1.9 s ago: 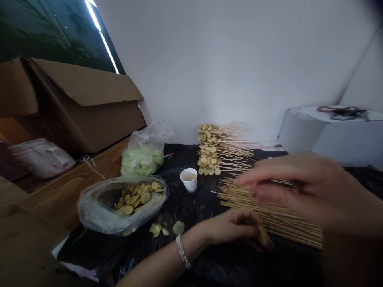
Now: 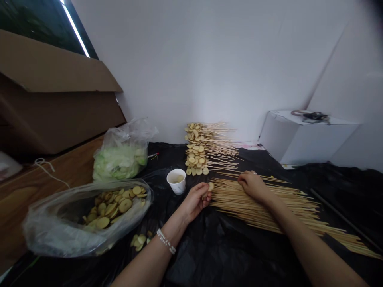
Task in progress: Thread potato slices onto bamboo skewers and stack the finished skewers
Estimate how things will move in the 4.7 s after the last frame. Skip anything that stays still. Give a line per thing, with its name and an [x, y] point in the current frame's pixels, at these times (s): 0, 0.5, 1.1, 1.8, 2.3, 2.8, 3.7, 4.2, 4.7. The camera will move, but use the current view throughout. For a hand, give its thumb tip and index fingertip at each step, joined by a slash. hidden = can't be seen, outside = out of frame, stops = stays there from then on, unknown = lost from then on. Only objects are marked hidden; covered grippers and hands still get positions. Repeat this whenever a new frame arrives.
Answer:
round potato slice: [211, 187] [210, 186] [204, 183] [203, 184] [203, 184] [203, 184] [203, 185] [206, 187] [207, 189]
bamboo skewer: hidden hidden hidden hidden [220, 182] [218, 184] [217, 186] [218, 188] [218, 190]
left hand: [211, 185]/[208, 189] [210, 185]/[208, 188] [205, 181]/[204, 184] [204, 183]/[203, 181] [204, 182]/[203, 181] [204, 182]/[203, 181] [205, 183]/[206, 183] [207, 185]/[208, 186] [210, 187]/[210, 188]
right hand: [240, 180]/[239, 183] [240, 181]/[239, 184] [233, 182]/[232, 186] [226, 187]/[227, 189] [229, 188]/[220, 180] [225, 192]/[217, 185] [226, 193]/[217, 187] [225, 195]/[221, 195] [225, 196]/[220, 197]

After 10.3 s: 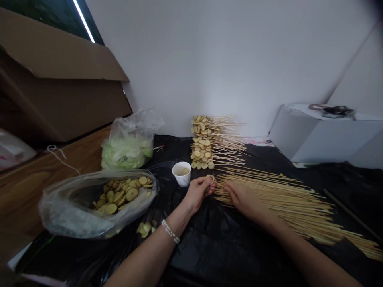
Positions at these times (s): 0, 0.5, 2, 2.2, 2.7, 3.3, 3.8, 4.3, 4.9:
left hand: [213, 177]/[215, 181] [210, 174]/[212, 179] [213, 177]/[215, 181] [214, 177]/[216, 182] [213, 177]/[215, 181] [212, 176]/[214, 180] [210, 174]/[213, 179] [213, 176]/[216, 180] [219, 181]/[220, 186]

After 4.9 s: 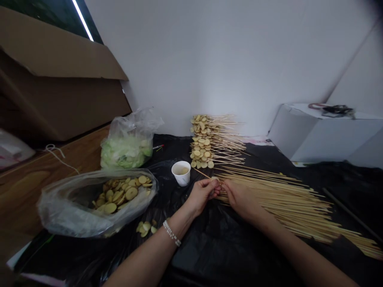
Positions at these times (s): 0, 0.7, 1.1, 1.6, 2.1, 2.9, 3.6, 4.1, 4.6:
round potato slice: [215, 181] [224, 173] [224, 171] [224, 172] [224, 172] [229, 174] [230, 176] [229, 177] [227, 178]
small round potato slice: hidden [206, 182] [206, 181] [207, 174] [196, 164] [197, 168] [200, 172] stops
bamboo skewer: [223, 185] [231, 176] [231, 173] [231, 173] [233, 173] [237, 174] [238, 176] [237, 177] [235, 179]
left hand: [219, 181]/[220, 185] [212, 181]/[211, 171] [212, 178]/[210, 170] [211, 177]/[210, 171] [197, 165]/[198, 161] [200, 167]/[201, 165] [203, 171]/[203, 171] stops
right hand: [224, 186]/[223, 192] [232, 178]/[230, 181] [234, 176]/[231, 178] [234, 176]/[230, 175] [235, 178]/[231, 176] [240, 178]/[237, 177] [240, 179]/[239, 180] [239, 179]/[238, 180] [236, 181]/[236, 185]

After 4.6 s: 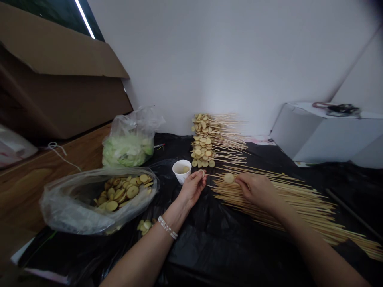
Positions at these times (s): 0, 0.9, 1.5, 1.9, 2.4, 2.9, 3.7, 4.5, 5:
round potato slice: [229, 178] [229, 178] [228, 180] [228, 181] [227, 182] [227, 182] [226, 184] stops
bamboo skewer: [236, 179] [236, 179] [235, 181] [236, 182] [234, 183] [234, 184] [233, 185] stops
left hand: [204, 172]/[205, 172] [205, 174]/[208, 175] [205, 175]/[207, 175] [206, 175]/[207, 175] [205, 174]/[206, 176] [206, 175]/[206, 176] [207, 175]/[208, 177] stops
right hand: [237, 181]/[238, 184] [238, 181]/[236, 185] [236, 181]/[236, 186] [237, 182]/[236, 187] [235, 183]/[236, 189] [235, 183]/[235, 188] [233, 185]/[234, 191] [232, 185]/[233, 192] [231, 186]/[233, 194]

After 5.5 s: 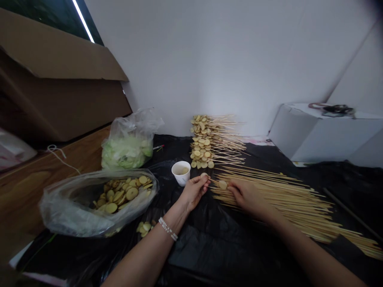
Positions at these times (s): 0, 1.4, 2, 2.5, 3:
small round potato slice: [205, 176] [210, 178] stops
left hand: [209, 176]/[210, 178] [215, 179]/[217, 182] [186, 163]/[187, 166] [196, 173]/[189, 174] [186, 162]/[185, 163]
right hand: [229, 187]/[232, 194] [226, 187]/[230, 195] [229, 184]/[226, 188] stops

